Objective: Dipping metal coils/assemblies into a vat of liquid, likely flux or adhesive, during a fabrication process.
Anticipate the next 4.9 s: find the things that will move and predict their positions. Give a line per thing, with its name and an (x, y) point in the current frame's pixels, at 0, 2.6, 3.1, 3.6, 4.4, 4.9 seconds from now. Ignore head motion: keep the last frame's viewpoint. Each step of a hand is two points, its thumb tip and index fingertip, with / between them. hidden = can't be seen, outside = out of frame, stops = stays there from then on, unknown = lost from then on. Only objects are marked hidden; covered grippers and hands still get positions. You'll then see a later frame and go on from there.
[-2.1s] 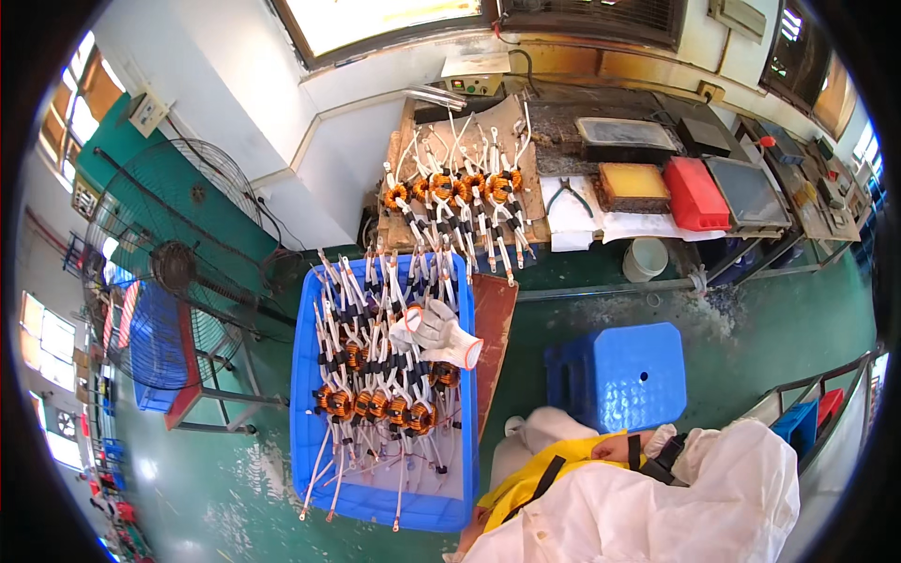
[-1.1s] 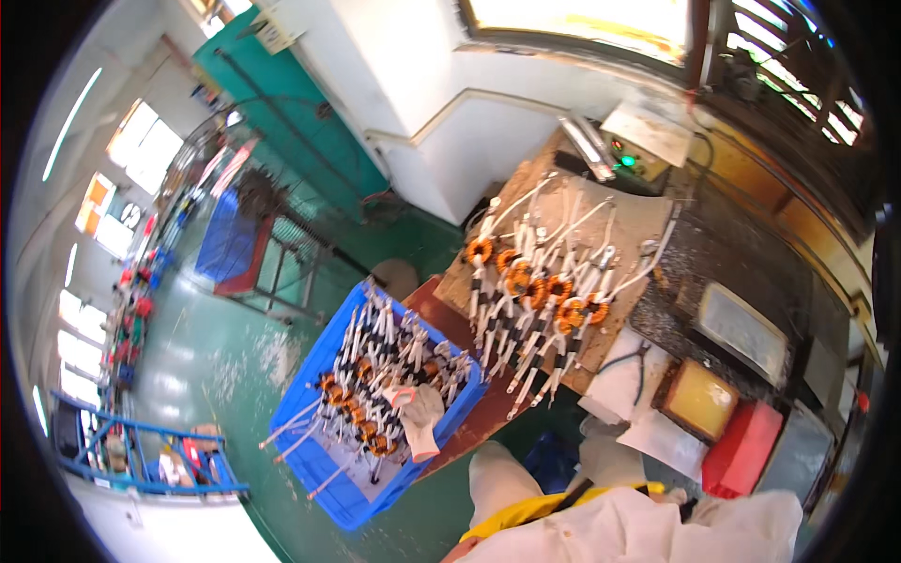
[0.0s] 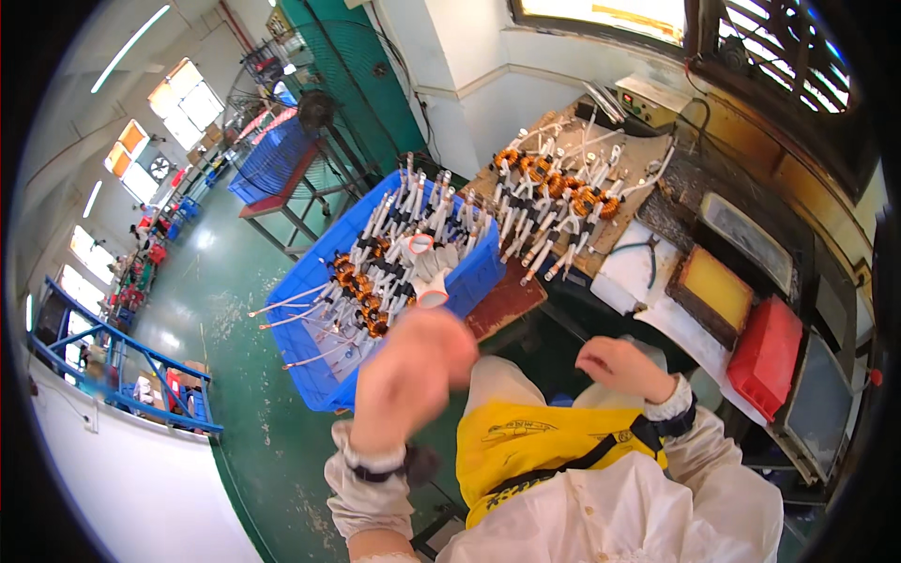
left hand: (450, 361)/(460, 351) (517, 385)/(528, 379) (511, 382)/(522, 373) (509, 376)/(519, 370) (545, 392)/(539, 394) (556, 379)/(548, 380)

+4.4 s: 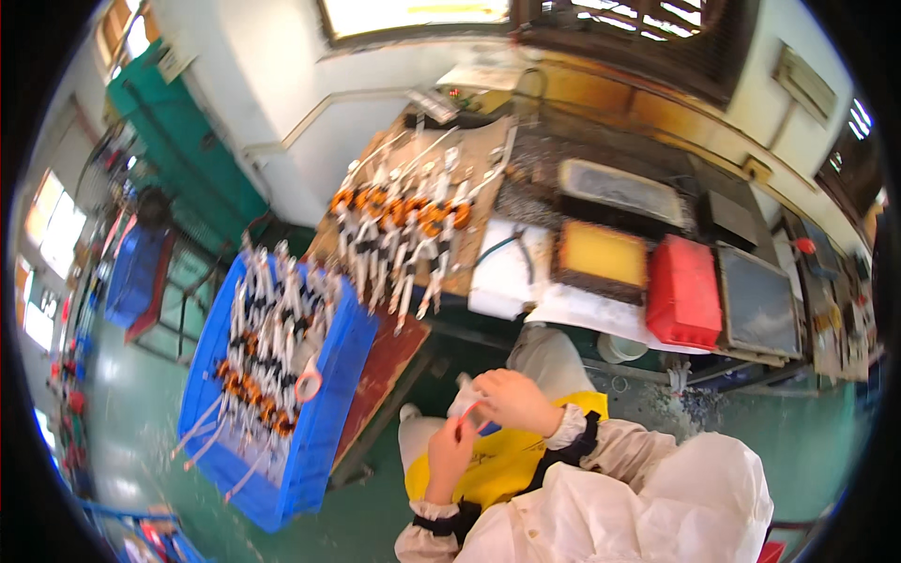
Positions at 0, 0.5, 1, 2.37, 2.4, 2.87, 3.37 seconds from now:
left hand: (469, 425)/(465, 429) (474, 409)/(466, 415) (503, 411)/(498, 413) (492, 413)/(494, 408) (491, 409)/(492, 405) (512, 449)/(512, 440) (470, 510)/(445, 511)
right hand: (479, 405)/(484, 395) (456, 415)/(444, 406) (447, 349)/(432, 372) (481, 296)/(446, 305) (498, 288)/(454, 302) (561, 261)/(517, 249) (559, 303)/(524, 298)

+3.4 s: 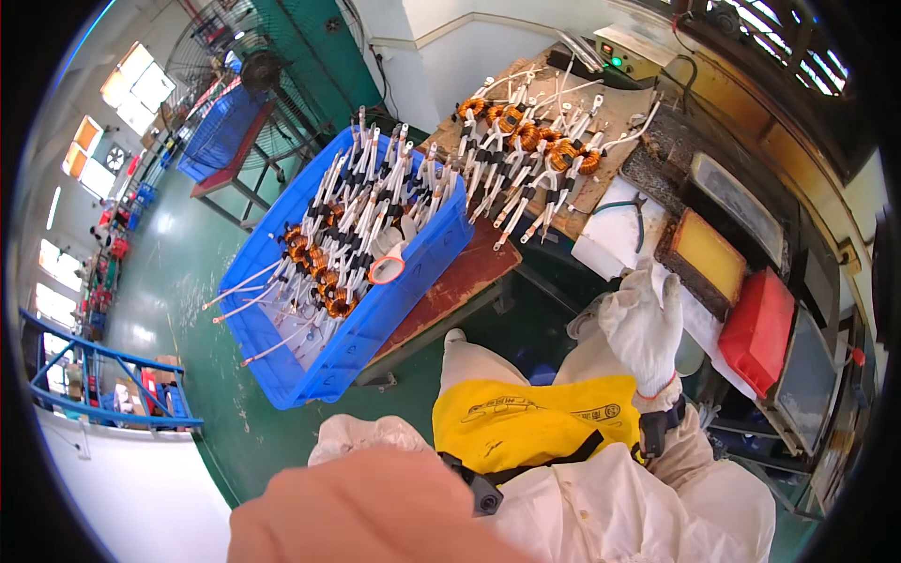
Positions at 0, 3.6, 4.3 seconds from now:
left hand: (607, 446)/(597, 439) (353, 262)/(350, 250) (434, 276)/(441, 267)
right hand: (675, 278)/(648, 258) (655, 336)/(654, 314) (576, 342)/(573, 323)

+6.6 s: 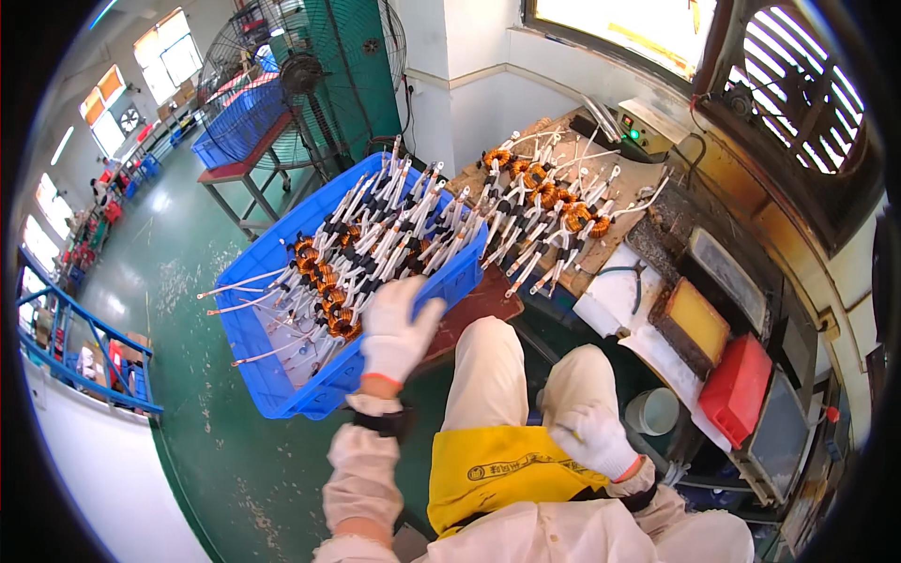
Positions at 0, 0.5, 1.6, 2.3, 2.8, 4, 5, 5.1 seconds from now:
copper toroidal coil with white leads: (342, 324) (342, 324) (346, 326) (334, 299) (580, 367) (650, 372) (632, 394) (633, 396)
left hand: (433, 311)/(417, 289) (370, 344)/(350, 347) (347, 333)/(333, 325) (321, 302)/(313, 297) (579, 394)/(579, 387) (565, 368)/(568, 344) (524, 341)/(556, 346) (525, 344)/(555, 346)
right hand: (551, 435)/(558, 433) (567, 424)/(572, 423) (557, 401)/(564, 399) (563, 401)/(572, 399) (587, 369)/(566, 356) (610, 416)/(612, 376) (590, 435)/(593, 401) (604, 435)/(603, 398)

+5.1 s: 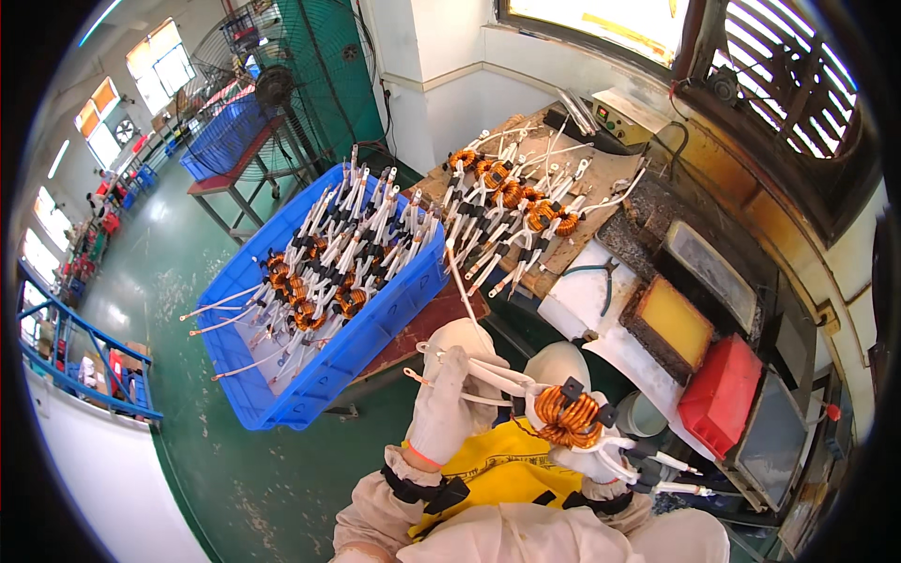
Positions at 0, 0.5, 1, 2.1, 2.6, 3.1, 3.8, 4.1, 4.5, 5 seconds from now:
copper toroidal coil with white leads: (567, 415) (623, 405) (663, 454) (738, 382) (724, 372) (723, 372) (717, 374) (717, 374) (716, 374) (734, 373)
left hand: (457, 358)/(495, 358) (470, 329)/(491, 328) (456, 288)/(474, 290) (670, 408)/(675, 423) (644, 357)/(645, 370) (645, 354)/(649, 363) (639, 355)/(644, 366) (638, 356)/(643, 368) (638, 356)/(644, 365) (673, 366)/(673, 380)
right hand: (555, 449)/(556, 410) (634, 436)/(614, 378) (682, 482)/(650, 427) (725, 390)/(728, 381) (711, 381)/(716, 378) (708, 380)/(719, 375) (700, 382)/(713, 379) (700, 380)/(713, 379) (699, 381)/(710, 379) (723, 379)/(724, 379)

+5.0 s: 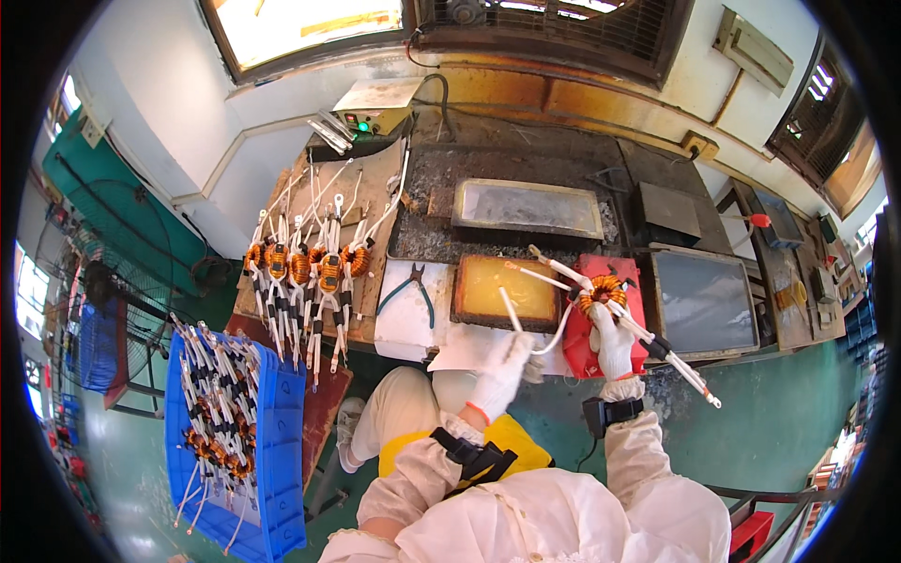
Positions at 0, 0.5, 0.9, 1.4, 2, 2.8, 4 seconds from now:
copper toroidal coil with white leads: (602, 297) (617, 292) (614, 289) (605, 253) (600, 241) (599, 240) (592, 236)
left hand: (524, 337)/(535, 344) (538, 321)/(551, 331) (508, 332)/(523, 336) (309, 361)/(314, 357) (254, 366)/(255, 379) stops
right hand: (595, 306)/(599, 302) (621, 295)/(617, 298) (630, 285)/(617, 287) (621, 240)/(608, 245) (617, 225)/(599, 235) (617, 223)/(601, 234) (602, 221)/(593, 231)

